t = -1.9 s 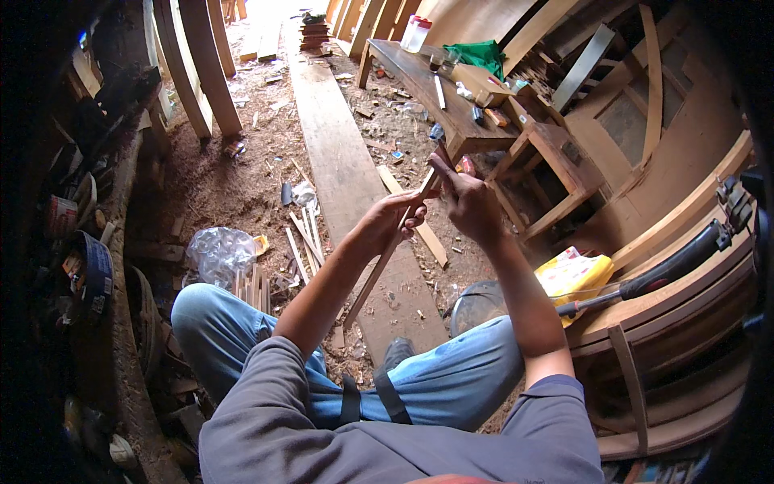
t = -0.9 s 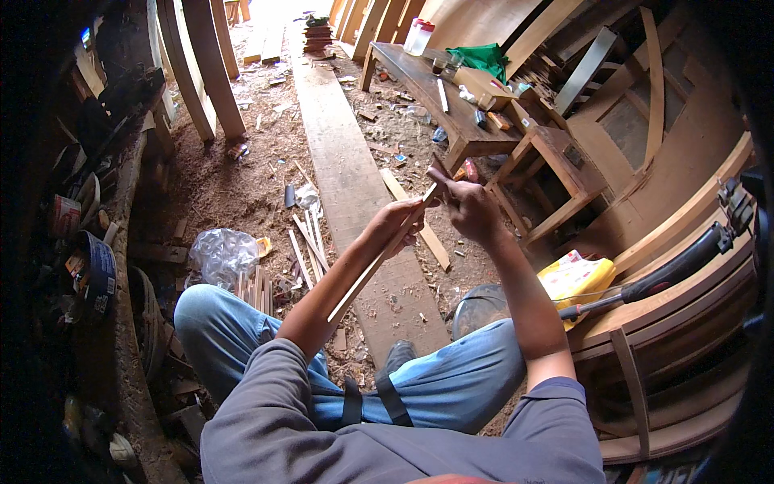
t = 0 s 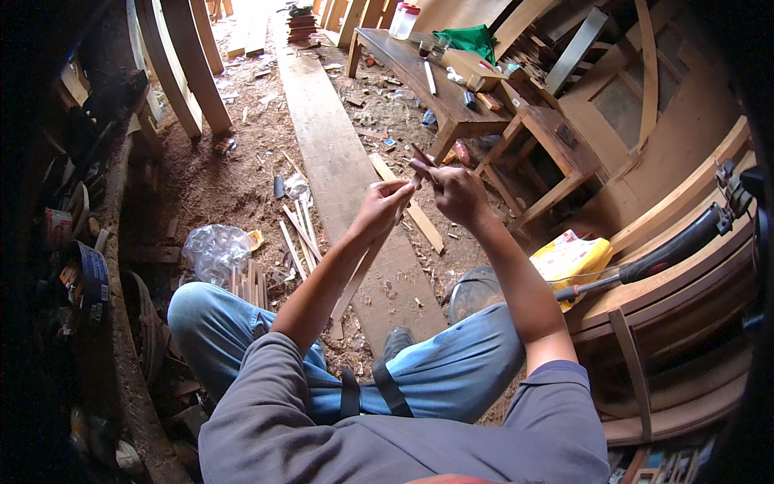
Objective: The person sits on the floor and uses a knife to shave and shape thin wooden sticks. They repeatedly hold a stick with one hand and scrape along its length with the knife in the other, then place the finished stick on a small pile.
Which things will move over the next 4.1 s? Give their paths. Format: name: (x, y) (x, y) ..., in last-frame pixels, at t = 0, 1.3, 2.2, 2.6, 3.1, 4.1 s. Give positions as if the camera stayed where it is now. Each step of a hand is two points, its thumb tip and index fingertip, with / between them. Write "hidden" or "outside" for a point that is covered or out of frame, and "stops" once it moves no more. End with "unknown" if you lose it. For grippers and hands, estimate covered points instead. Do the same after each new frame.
thin pale wooden stick: (379, 242) (404, 194) (414, 198) (414, 212) (423, 219) (397, 180)
small dark brown scraping tool: (423, 163) (419, 168) (433, 165) (455, 165) (464, 166) (386, 194)
left hand: (413, 187)/(418, 191) (405, 188)/(410, 206) (413, 196)/(415, 214) (416, 205)/(416, 223) (422, 210)/(421, 232) (387, 187)/(396, 192)
right hand: (439, 183)/(419, 163) (441, 184)/(418, 166) (445, 185)/(425, 166) (455, 174)/(448, 167) (468, 186)/(456, 166) (401, 211)/(381, 198)

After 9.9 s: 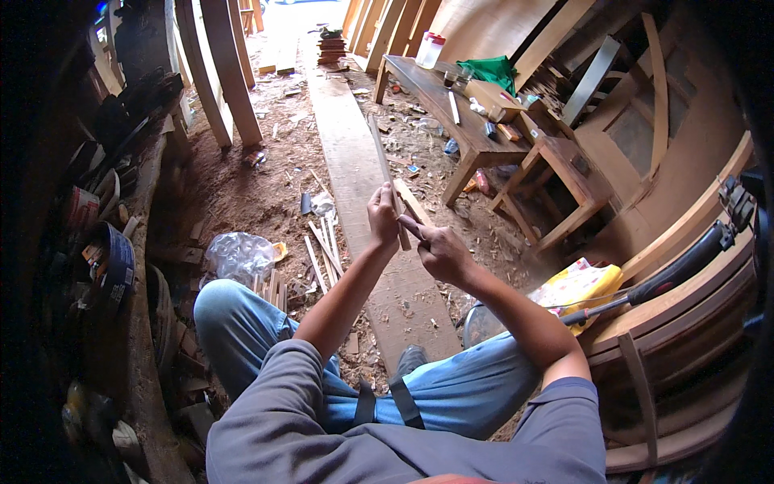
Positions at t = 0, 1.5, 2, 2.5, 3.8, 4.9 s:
thin pale wooden stick: (388, 180) (402, 188) (401, 187) (406, 191) (414, 195) (430, 209)
small dark brown scraping tool: (411, 224) (418, 214) (418, 215) (422, 216) (429, 211) (443, 207)
left hand: (386, 185)/(399, 194) (399, 194)/(411, 202) (398, 193)/(410, 200) (406, 196)/(417, 205) (407, 199)/(421, 207) (431, 209)/(439, 216)
right hand: (425, 245)/(403, 217) (431, 238)/(411, 210) (431, 240)/(410, 212) (434, 238)/(416, 208) (438, 234)/(418, 206) (448, 223)/(439, 203)

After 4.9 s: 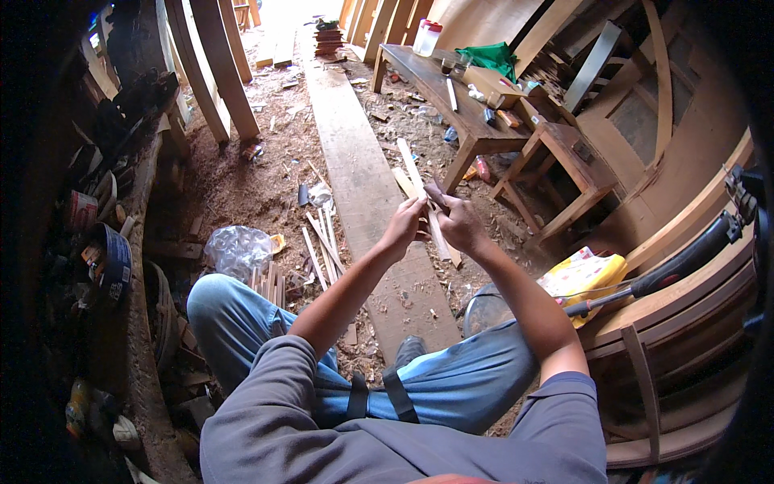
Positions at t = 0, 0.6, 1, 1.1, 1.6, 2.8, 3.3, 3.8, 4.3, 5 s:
thin pale wooden stick: (423, 197) (412, 193) (429, 193) (437, 198) (442, 200) (450, 213) (449, 219) (444, 218) (445, 222) (385, 149)
small dark brown scraping tool: (437, 195) (432, 196) (431, 195) (446, 182) (462, 176) (492, 172) (503, 172) (492, 173) (494, 174) (446, 163)
left hand: (424, 197)/(433, 204) (418, 197)/(427, 200) (426, 199)/(432, 211) (432, 205)/(436, 218) (438, 205)/(440, 221) (448, 219)/(442, 236) (446, 222)/(441, 238) (447, 222)/(441, 237) (442, 224)/(438, 241) (385, 158)/(370, 162)
right hand: (442, 211)/(432, 191) (441, 213)/(424, 192) (445, 212)/(427, 190) (455, 205)/(437, 182) (465, 193)/(451, 172) (497, 186)/(496, 176) (501, 187)/(496, 170) (499, 187)/(495, 175) (495, 192)/(485, 174) (444, 178)/(441, 167)

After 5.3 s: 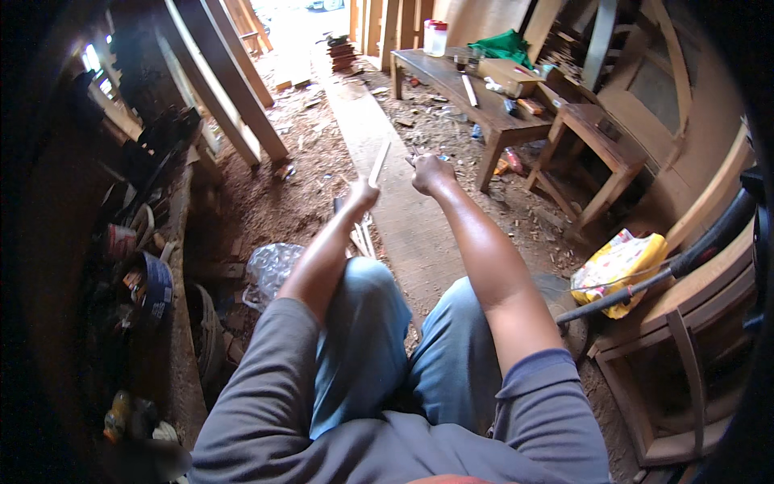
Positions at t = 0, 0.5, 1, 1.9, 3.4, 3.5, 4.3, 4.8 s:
thin pale wooden stick: (374, 178) (407, 178) (405, 172) (415, 173) (402, 158) (404, 158) (413, 158) (415, 168)
small dark brown scraping tool: (412, 160) (410, 158) (420, 163) (422, 159) (424, 137) (430, 134) (446, 132) (474, 144)
left hand: (379, 183)/(370, 187) (410, 184)/(405, 189) (407, 185)/(406, 185) (413, 186)/(415, 172) (403, 175)/(402, 160) (404, 174)/(404, 159) (411, 171)/(410, 155) (411, 184)/(413, 168)
right hand: (421, 173)/(414, 161) (414, 173)/(406, 158) (432, 176)/(418, 166) (434, 170)/(415, 156) (436, 153)/(416, 136) (438, 153)/(420, 135) (448, 154)/(430, 133) (483, 162)/(465, 141)

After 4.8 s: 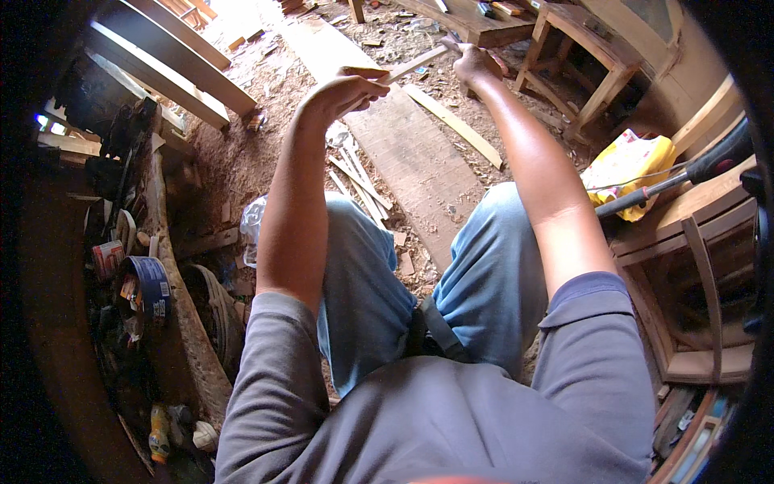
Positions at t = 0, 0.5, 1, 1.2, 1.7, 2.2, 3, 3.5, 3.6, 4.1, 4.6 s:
thin pale wooden stick: (392, 76) (374, 77) (364, 68) (351, 58) (312, 71) (330, 63) (319, 50) (324, 51) (324, 54) (328, 54) (330, 62)
small dark brown scraping tool: (453, 45) (459, 49) (373, 61) (355, 66) (325, 78) (350, 36) (413, 38) (417, 37) (420, 36) (425, 37) (414, 34)
left hand: (391, 94)/(390, 78) (368, 83)/(372, 86) (356, 69)/(369, 75) (339, 68)/(353, 71) (310, 72)/(325, 66) (322, 62)/(339, 67) (309, 51)/(312, 49) (313, 49)/(319, 50) (314, 49)/(323, 51) (317, 52)/(331, 54) (321, 57)/(324, 61)
right hand: (467, 62)/(443, 43) (465, 66)/(456, 51) (389, 75)/(365, 61) (372, 81)/(348, 69) (339, 97)/(325, 89) (345, 60)/(336, 41) (399, 44)/(397, 42) (405, 54)/(402, 36) (408, 54)/(403, 33) (407, 54)/(409, 31) (407, 58)/(398, 29)

